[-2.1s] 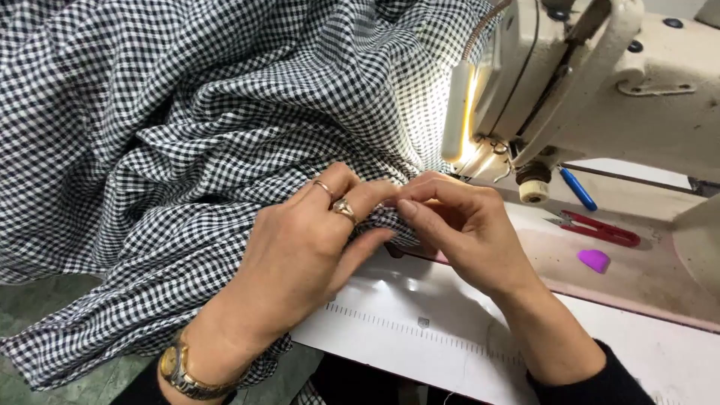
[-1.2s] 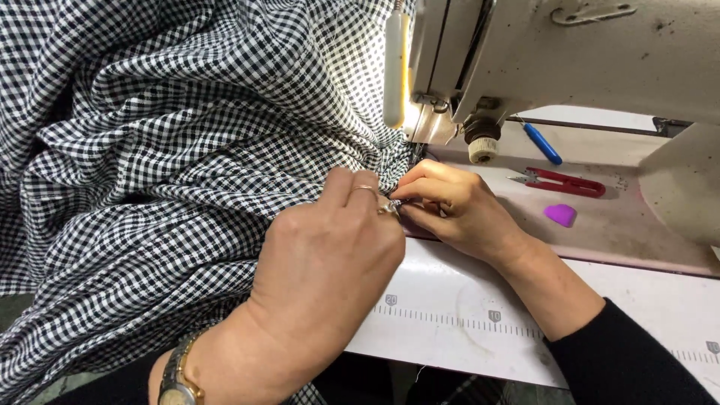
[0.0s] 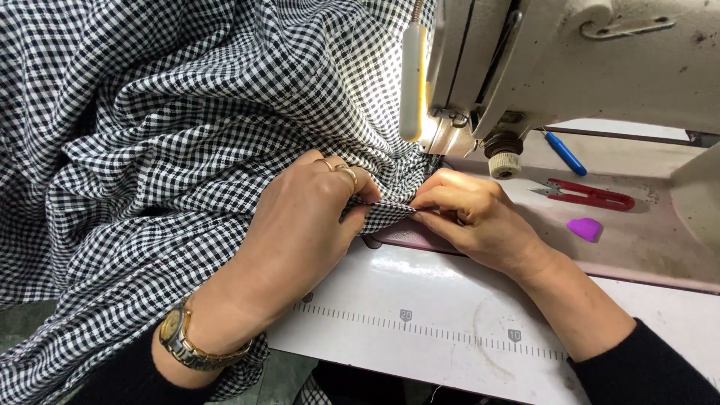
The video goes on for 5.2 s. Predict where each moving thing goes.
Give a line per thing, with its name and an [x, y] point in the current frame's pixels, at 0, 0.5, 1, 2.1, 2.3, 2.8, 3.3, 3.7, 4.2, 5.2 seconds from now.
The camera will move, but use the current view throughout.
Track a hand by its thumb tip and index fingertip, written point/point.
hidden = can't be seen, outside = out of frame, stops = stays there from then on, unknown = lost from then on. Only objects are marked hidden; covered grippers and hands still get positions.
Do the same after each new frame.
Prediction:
black-and-white gingham fabric: [222, 146] [224, 144] [238, 138] [236, 140] [236, 141] [236, 141] [235, 143] [234, 144] [235, 146] [246, 144]
left hand: [363, 212]/[372, 198] [381, 201]/[365, 200] [371, 220]/[374, 208] [376, 226]/[368, 252] [391, 235]/[384, 242] [383, 212]/[362, 224] [390, 222]/[378, 207] [385, 211]/[391, 189] [382, 215]/[386, 202] [381, 207]/[381, 240]

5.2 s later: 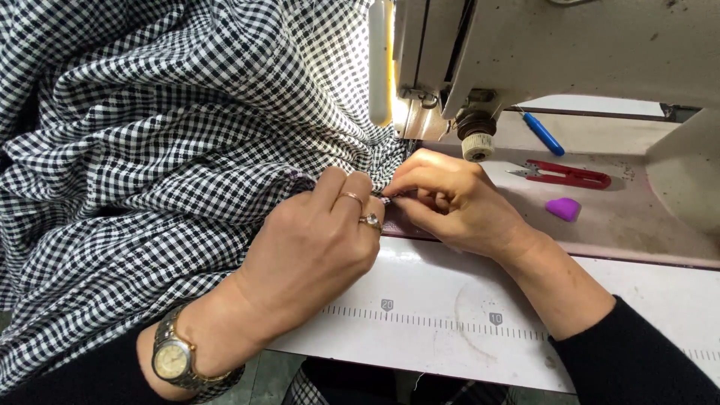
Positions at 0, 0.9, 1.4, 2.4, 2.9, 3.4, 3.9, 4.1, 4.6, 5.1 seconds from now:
black-and-white gingham fabric: [200, 135] [195, 133] [194, 136] [208, 143] [218, 142] [221, 140] [232, 119] [235, 119] [232, 120] [227, 120]
left hand: [351, 196]/[353, 231] [353, 208]/[337, 218] [348, 212]/[334, 221] [365, 267]/[378, 270] [379, 253]/[356, 287] [353, 255]/[364, 260] [372, 286]/[370, 209] [384, 278]/[349, 213] [387, 260]/[379, 183] [387, 249]/[389, 173]
right hand: [397, 201]/[384, 195] [399, 186]/[391, 177] [384, 195]/[377, 187] [398, 217]/[394, 213] [398, 240]/[374, 231] [386, 237]/[410, 245] [386, 225]/[393, 229] [380, 218]/[391, 222] [370, 225]/[384, 223] [365, 227]/[380, 225]

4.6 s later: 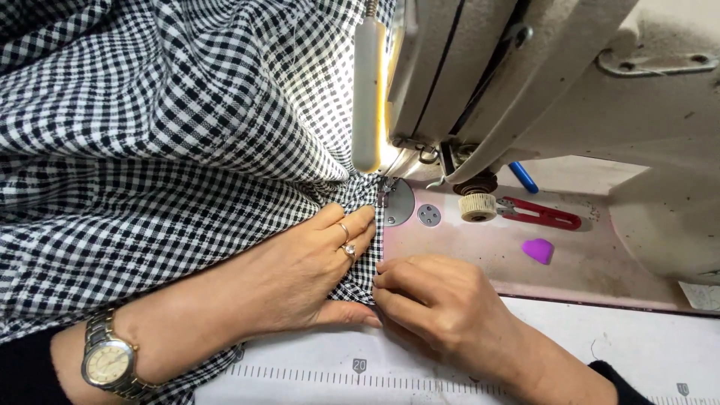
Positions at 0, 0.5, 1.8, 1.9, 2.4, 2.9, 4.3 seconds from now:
black-and-white gingham fabric: [183, 171] [176, 171] [186, 170] [183, 174] [174, 170] [170, 169] [78, 215]
left hand: [382, 329]/[366, 234] [385, 320]/[378, 223] [373, 317]/[367, 243] [373, 316]/[364, 248] [367, 307]/[351, 270] [370, 295]/[353, 254] [270, 325]/[256, 306]
right hand: [372, 307]/[385, 297] [369, 313]/[380, 300] [365, 293]/[378, 295] [365, 289]/[378, 293] [368, 272]/[377, 279] [373, 265]/[364, 251] [375, 256]/[368, 238]

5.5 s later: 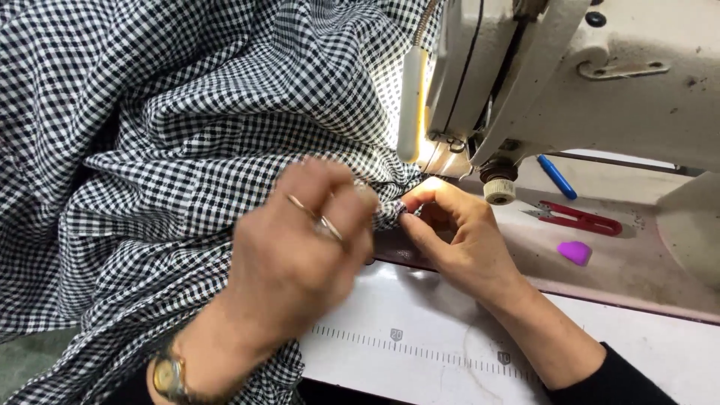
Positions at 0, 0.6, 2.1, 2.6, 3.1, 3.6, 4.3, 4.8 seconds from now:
left hand: [358, 204]/[364, 202] [384, 220]/[372, 214] [382, 211]/[372, 215] [378, 206]/[371, 220] [374, 202]/[369, 225] [376, 204]/[368, 225] [383, 234]/[375, 216] [379, 222]/[372, 216]

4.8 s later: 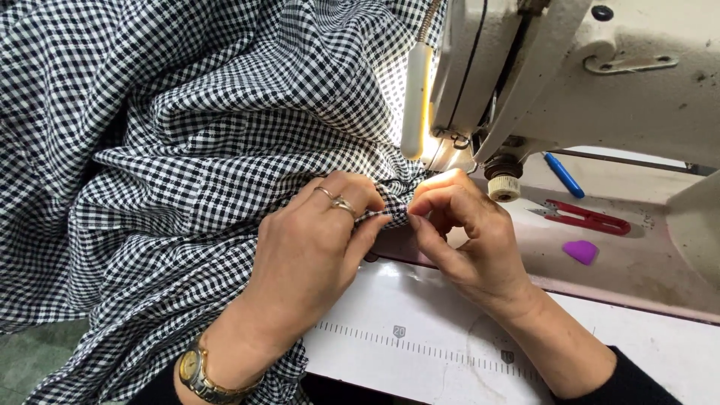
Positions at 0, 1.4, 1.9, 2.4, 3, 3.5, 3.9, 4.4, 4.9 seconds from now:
left hand: [382, 215]/[375, 208] [384, 235]/[377, 218] [390, 238]/[378, 220] [387, 232]/[388, 217] [379, 229]/[385, 223] [379, 231]/[378, 228] [381, 231]/[375, 227] [371, 215]/[368, 213] [376, 205]/[366, 210]
right hand: [412, 217]/[414, 218] [403, 226]/[408, 227] [401, 230]/[402, 226] [400, 232]/[406, 228] [400, 233]/[402, 232] [398, 232]/[402, 226] [397, 234]/[398, 229] [403, 229]/[404, 226] [407, 230]/[407, 229]

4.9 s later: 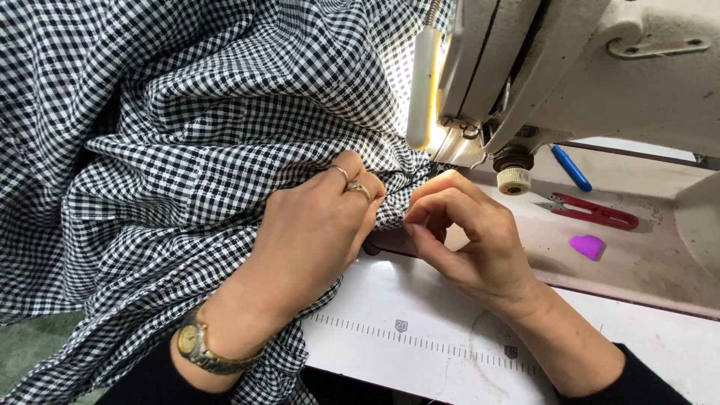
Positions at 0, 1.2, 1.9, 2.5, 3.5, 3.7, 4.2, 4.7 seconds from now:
black-and-white gingham fabric: [225, 146] [226, 146] [230, 146] [246, 151] [258, 150] stops
left hand: [379, 197]/[368, 202] [387, 226]/[379, 211] [403, 227]/[390, 226] [408, 237]/[397, 245] [402, 228]/[400, 243] [404, 235]/[402, 244] [397, 225]/[397, 240] [394, 220]/[387, 244]
right hand: [411, 223]/[411, 223] [418, 221]/[421, 220] [416, 225]/[423, 223] [422, 248]/[427, 245] [431, 226]/[413, 213] [435, 227]/[414, 211] [416, 221]/[419, 219] [420, 221]/[420, 228]

